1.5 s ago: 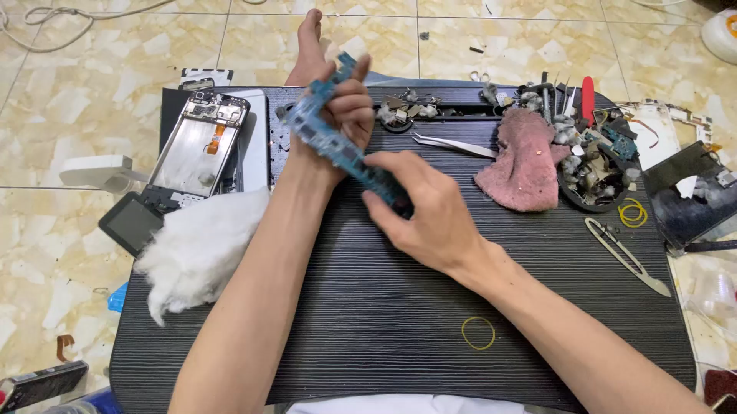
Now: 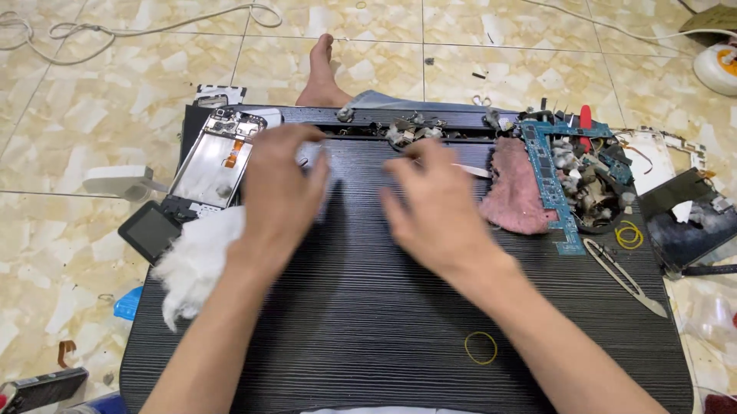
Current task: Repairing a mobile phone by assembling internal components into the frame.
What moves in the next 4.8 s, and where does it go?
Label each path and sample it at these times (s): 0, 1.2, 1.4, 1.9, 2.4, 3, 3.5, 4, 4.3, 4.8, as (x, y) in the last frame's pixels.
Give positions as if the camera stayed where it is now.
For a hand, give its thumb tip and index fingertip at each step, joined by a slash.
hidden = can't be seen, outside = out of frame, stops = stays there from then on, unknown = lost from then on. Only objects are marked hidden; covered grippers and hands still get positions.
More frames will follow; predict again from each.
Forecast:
black phone chassis with orange flex cable: (214, 163) (225, 137) (236, 140) (250, 142) (249, 142) (248, 149) stops
gray phone midframe with rectangular cutout: hidden hidden hidden (326, 159) (399, 179) (424, 179) (416, 200) (417, 213) (417, 216) (425, 210)
left hand: (324, 152)/(325, 137) (254, 143)/(200, 121) (260, 145)/(208, 123) (272, 153)/(223, 123) (278, 153)/(226, 124) (403, 142)/(397, 150) (401, 175)/(384, 142) (399, 184)/(386, 157) (397, 187)/(388, 164) (425, 147)/(419, 179)
right hand: (381, 190)/(388, 168) (276, 167)/(282, 159) (285, 162)/(286, 149) (356, 164)/(358, 145) (430, 187)/(434, 166) (453, 188)/(469, 183) (466, 171)/(465, 161) (469, 163)/(468, 157) (470, 164)/(459, 158) (462, 176)/(472, 197)

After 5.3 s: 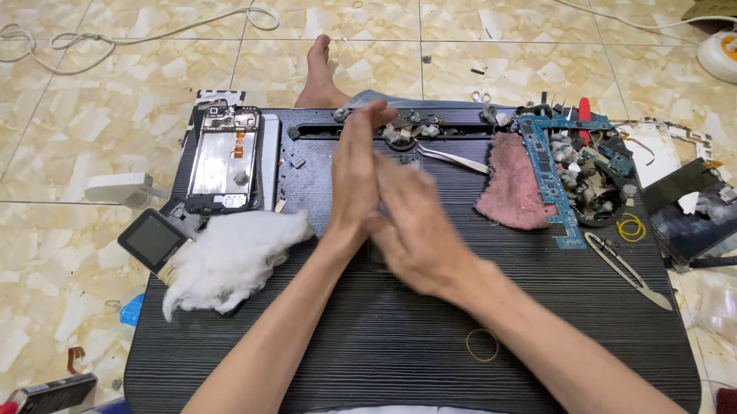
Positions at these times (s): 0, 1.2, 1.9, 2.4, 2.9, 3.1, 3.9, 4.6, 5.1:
left hand: (358, 113)/(389, 101) (424, 144)/(417, 143) (535, 133)/(566, 108) (540, 100)/(536, 108) (526, 99)/(523, 85) (503, 73)/(506, 69) (441, 100)/(439, 94) (365, 140)/(374, 134) (412, 197)/(393, 158)
right hand: (367, 217)/(364, 156) (443, 170)/(443, 161) (436, 185)/(441, 171) (448, 169)/(450, 154) (452, 159)/(449, 144) (452, 175)/(459, 140) (447, 141)/(461, 124) (461, 138)/(458, 134) (457, 140)/(491, 100)

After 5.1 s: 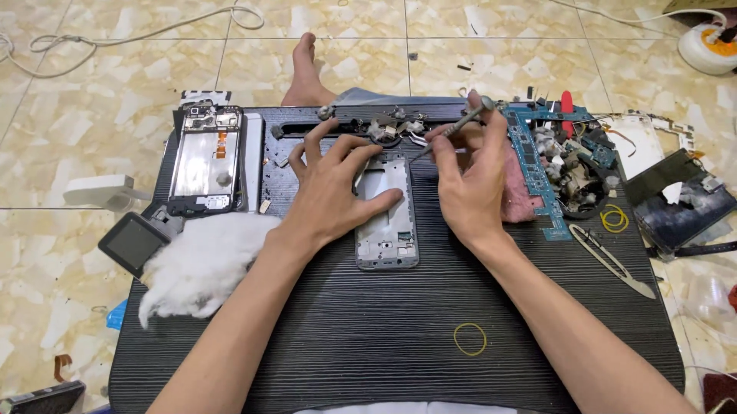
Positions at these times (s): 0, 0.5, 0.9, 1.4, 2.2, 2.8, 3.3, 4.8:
gray precision screwdriver: (454, 128) (442, 128) (440, 128) (415, 132) (422, 128) (420, 127) (412, 138) (422, 133)
left hand: (399, 194)/(380, 155) (397, 196)/(380, 155) (397, 195)/(380, 154) (405, 194)/(378, 155) (408, 191)/(378, 157) (409, 193)/(399, 173) (404, 181)/(397, 173) (401, 163)/(401, 161)
right hand: (442, 136)/(474, 95) (431, 137)/(461, 95) (431, 140)/(461, 96) (403, 141)/(435, 92) (408, 143)/(436, 82) (406, 143)/(437, 85) (401, 152)/(421, 94) (414, 142)/(437, 93)

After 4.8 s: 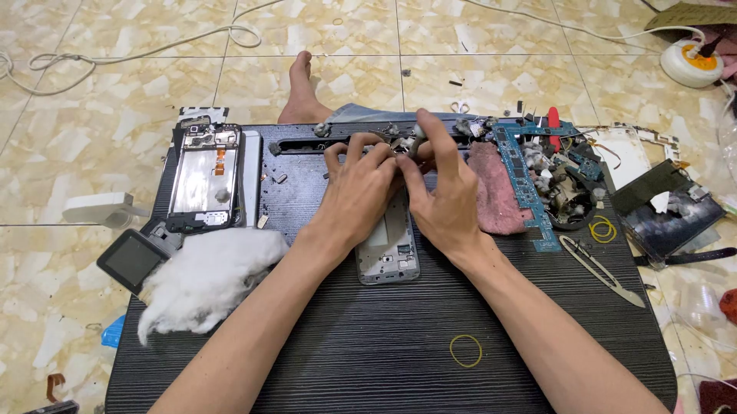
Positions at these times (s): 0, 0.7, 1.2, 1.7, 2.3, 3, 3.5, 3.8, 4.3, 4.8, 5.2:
gray phone midframe with rectangular cutout: (385, 228) (386, 228) (386, 228) (383, 227) (383, 227) (393, 228) (392, 224) (389, 236) (380, 224) (382, 208) (379, 209)
gray precision screwdriver: (413, 149) (412, 148) (423, 144) (447, 137) (440, 143) (444, 142) (445, 140) (432, 144) (428, 144) (413, 145) (403, 146)
left hand: (395, 178)/(395, 175) (394, 175)/(394, 174) (381, 174)/(396, 170) (344, 170)/(338, 173) (333, 180)/(326, 174) (368, 193)/(359, 177) (354, 199)/(342, 176) (347, 235)/(321, 216) (401, 259)/(372, 189) (410, 246)/(371, 189) (410, 244)/(367, 185)
right hand: (406, 158)/(427, 112) (400, 159)/(428, 104) (414, 153)/(452, 100) (434, 141)/(486, 95) (423, 144)/(466, 101) (427, 143)/(471, 101) (435, 143)/(477, 102) (420, 148)/(457, 97) (410, 153)/(446, 102) (399, 153)/(430, 105) (390, 155)/(421, 107)

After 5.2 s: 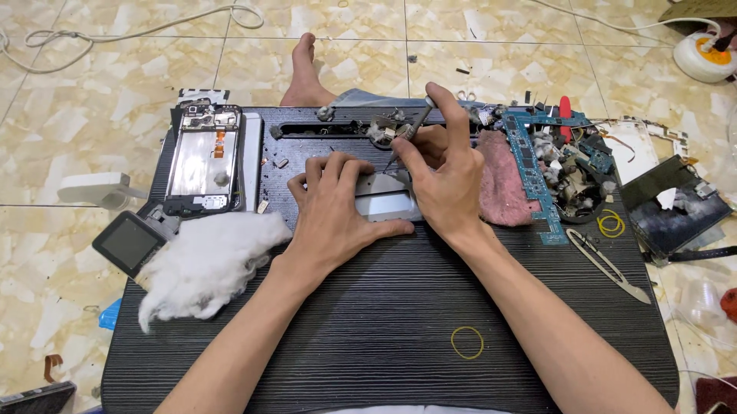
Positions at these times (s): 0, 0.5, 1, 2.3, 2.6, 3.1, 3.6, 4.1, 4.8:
gray precision screwdriver: (411, 131) (407, 133) (397, 132) (387, 144) (392, 142) (394, 143) (391, 140) (396, 140) (390, 144)
right hand: (397, 141)/(432, 90) (394, 142)/(428, 92) (391, 143)/(405, 94) (383, 161)/(388, 109) (388, 157)/(396, 110) (382, 158)/(404, 105) (387, 159)/(398, 107) (389, 158)/(411, 103) (386, 159)/(398, 107)

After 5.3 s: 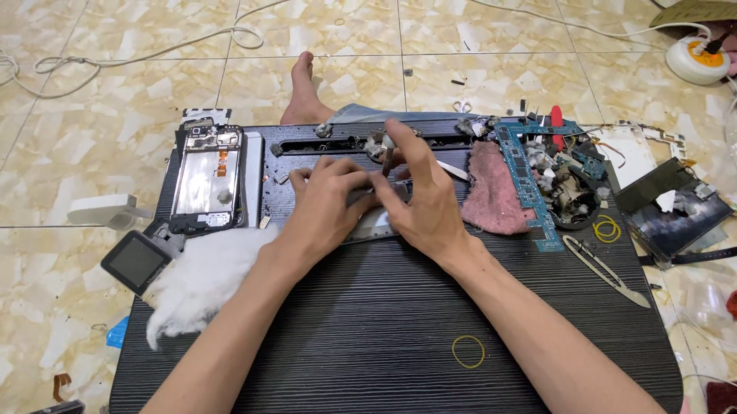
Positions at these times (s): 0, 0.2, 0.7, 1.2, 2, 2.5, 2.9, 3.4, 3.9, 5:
gray phone midframe with rectangular cutout: (378, 214) (379, 213) (384, 213) (383, 213) (389, 213) (379, 212) (379, 212) (383, 212) (375, 209) (386, 200)
gray precision screwdriver: (386, 159) (389, 157) (402, 152) (400, 151) (420, 145) (427, 141) (438, 141) (445, 138) (446, 138) (426, 141)
left hand: (375, 200)/(375, 190) (382, 183)/(376, 185) (366, 184)/(371, 181) (383, 182)/(372, 180) (364, 190)/(374, 175) (343, 178)/(339, 166) (321, 178)/(320, 172) (382, 245)/(354, 184) (387, 240)/(335, 204) (410, 206)/(368, 170)
right hand: (374, 174)/(390, 119) (386, 171)/(400, 124) (394, 163)/(423, 108) (395, 163)/(421, 107) (407, 157)/(449, 102) (416, 154)/(461, 99) (429, 149)/(478, 103) (434, 146)/(487, 102) (430, 142)/(473, 98) (404, 152)/(437, 103)

